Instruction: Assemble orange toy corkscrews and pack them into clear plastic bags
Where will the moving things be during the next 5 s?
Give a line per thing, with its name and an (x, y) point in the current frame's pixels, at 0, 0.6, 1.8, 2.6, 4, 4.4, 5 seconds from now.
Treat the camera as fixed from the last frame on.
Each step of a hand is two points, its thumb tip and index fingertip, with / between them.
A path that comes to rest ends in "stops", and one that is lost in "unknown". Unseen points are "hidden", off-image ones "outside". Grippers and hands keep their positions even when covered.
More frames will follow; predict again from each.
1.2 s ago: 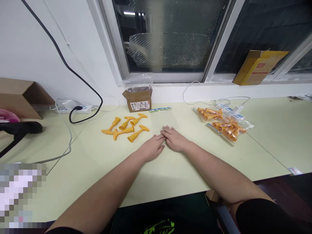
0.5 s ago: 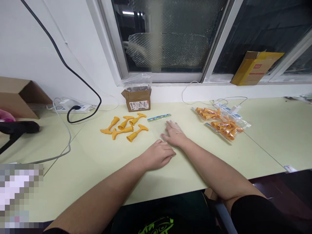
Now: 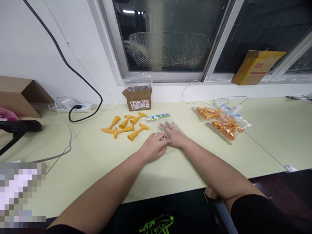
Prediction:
clear plastic bag with blue header: (162, 127) (166, 129) (164, 124) (165, 122) (160, 120) (156, 118) (160, 120)
orange toy corkscrew: (138, 133) (138, 133) (142, 129) (171, 135) (167, 127) (161, 126) (164, 125)
left hand: (165, 147)/(171, 144) (166, 145)/(171, 146) (141, 135)/(145, 128) (168, 143)/(166, 136) (162, 137)/(164, 124) (165, 138)/(170, 128) (158, 134)/(166, 129)
right hand: (162, 142)/(160, 126) (164, 129)/(165, 118) (172, 136)/(166, 133) (176, 140)/(173, 134) (172, 131)/(166, 127) (166, 134)/(162, 131) (169, 130)/(165, 129)

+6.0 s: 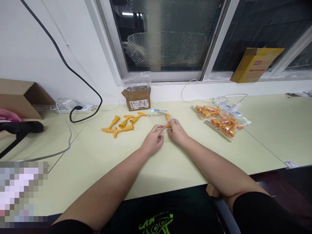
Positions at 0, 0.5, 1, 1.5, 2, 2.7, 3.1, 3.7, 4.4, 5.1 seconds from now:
orange toy corkscrew: (123, 130) (123, 130) (132, 129) (157, 131) (178, 135) (166, 127) (163, 122) (160, 119) stops
orange toy corkscrew: (137, 118) (137, 118) (137, 118) (137, 118) (137, 118) (137, 118) (137, 118) (137, 118) (138, 122) (161, 126)
left hand: (162, 136)/(168, 127) (154, 131)/(156, 130) (136, 130)/(134, 127) (155, 125)/(156, 128) (161, 135)/(162, 126) (159, 130)/(159, 126) (159, 129)/(160, 125) (158, 133)/(162, 133) (136, 127)/(135, 126) (152, 127)/(147, 127)
right hand: (170, 129)/(167, 123) (167, 134)/(166, 128) (167, 138)/(169, 140) (161, 146)/(157, 139) (179, 127)/(179, 131) (170, 135)/(163, 129) (166, 132)/(160, 125) (164, 126)/(162, 121) (172, 136)/(167, 134) (173, 125)/(169, 118)

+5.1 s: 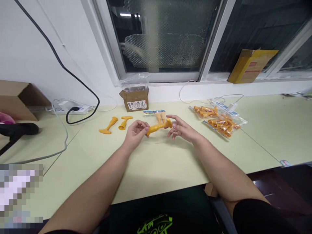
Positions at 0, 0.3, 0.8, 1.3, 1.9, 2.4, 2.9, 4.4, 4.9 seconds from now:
clear plastic bag with blue header: (157, 121) (157, 121) (157, 122) (153, 122) (150, 124) (153, 126) (154, 128) (154, 125) (153, 124)
orange toy corkscrew: (163, 118) (163, 118) (163, 118) (159, 119) (154, 120) (157, 122) stops
orange toy corkscrew: (159, 119) (159, 119) (159, 119) (154, 119) (150, 121) (152, 124) (152, 124) (151, 122) (151, 121)
orange toy corkscrew: (159, 127) (176, 128) (166, 131) (157, 124) (148, 125) hidden hidden (160, 123) (155, 123)
orange toy corkscrew: (124, 122) (124, 122) (124, 122) (124, 122) (124, 122) (124, 122) (125, 122) (163, 133) (157, 131)
left hand: (149, 128)/(144, 128) (158, 137)/(158, 135) (154, 133)/(157, 128) (159, 135)/(163, 134) (159, 137)/(164, 138) (159, 140)/(162, 142) (127, 128)/(126, 124) (151, 129)/(150, 129) (154, 130)/(155, 130)
right hand: (171, 126)/(166, 118) (185, 121)/(181, 124) (171, 137)/(164, 134) (161, 135)/(155, 132) (158, 136)/(152, 128) (160, 131)/(160, 125) (160, 139)/(154, 129) (172, 138)/(167, 135) (161, 135)/(154, 133)

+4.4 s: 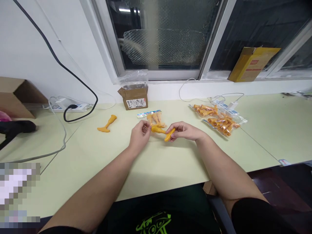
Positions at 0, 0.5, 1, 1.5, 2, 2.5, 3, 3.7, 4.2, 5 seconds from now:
orange toy corkscrew: (160, 121) (155, 121) (148, 122) (147, 121) stops
orange toy corkscrew: (162, 131) (157, 130) (157, 128) (156, 129) (156, 129) hidden hidden (161, 127) (162, 123) hidden
orange toy corkscrew: (108, 124) (108, 124) (108, 124) (106, 126) (120, 121) (155, 128) (167, 131) (174, 136) (167, 135) (159, 129)
left hand: (150, 127)/(149, 127) (153, 129)/(155, 128) (157, 132)/(158, 132) (129, 123)/(127, 117) (121, 126)/(121, 123) (152, 132)/(152, 131) (161, 139)/(160, 133) (156, 132)/(157, 128) (156, 131)/(157, 130) (152, 130)/(154, 131)
right hand: (172, 137)/(167, 134) (160, 134)/(154, 131) (163, 126)/(160, 121) (163, 130)/(162, 120) (166, 132)/(162, 128) (167, 127)/(166, 117) (176, 135)/(166, 129) (168, 133)/(167, 134) (163, 127)/(163, 127) (162, 134)/(162, 127)

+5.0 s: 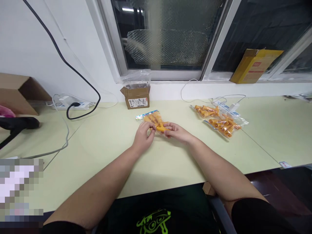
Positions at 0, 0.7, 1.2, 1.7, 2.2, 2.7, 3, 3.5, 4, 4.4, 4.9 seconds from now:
clear plastic bag with blue header: (153, 121) (152, 122) (149, 124) (144, 131) (145, 132) (152, 129) (156, 132) (158, 134) (161, 133) (161, 133) (157, 129)
left hand: (153, 129)/(155, 130) (159, 134)/(162, 134) (161, 136)/(165, 136) (166, 140)/(169, 141) (152, 137)/(157, 126) (149, 122)/(147, 117) (152, 123)/(150, 121) (144, 117)/(147, 118) (156, 126)/(147, 121) (151, 121)/(148, 123) (145, 119)/(145, 118)
right hand: (163, 133)/(163, 126) (161, 132)/(161, 130) (163, 127)/(162, 128) (158, 132)/(163, 131) (163, 129)/(160, 120) (171, 123)/(166, 116) (167, 124)/(165, 126) (172, 119)/(174, 120) (171, 120)/(176, 118) (171, 120)/(168, 117) (170, 123)/(174, 125)

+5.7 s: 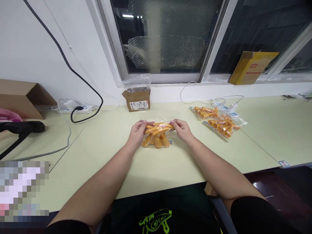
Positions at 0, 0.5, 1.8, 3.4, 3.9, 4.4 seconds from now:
clear plastic bag with blue header: (157, 133) (142, 117) (187, 112) stops
left hand: (148, 121)/(149, 125) (139, 120)/(140, 123) (135, 155)/(137, 147) unknown
right hand: (171, 121)/(169, 127) (162, 138)/(160, 129) (199, 118)/(203, 117) unknown

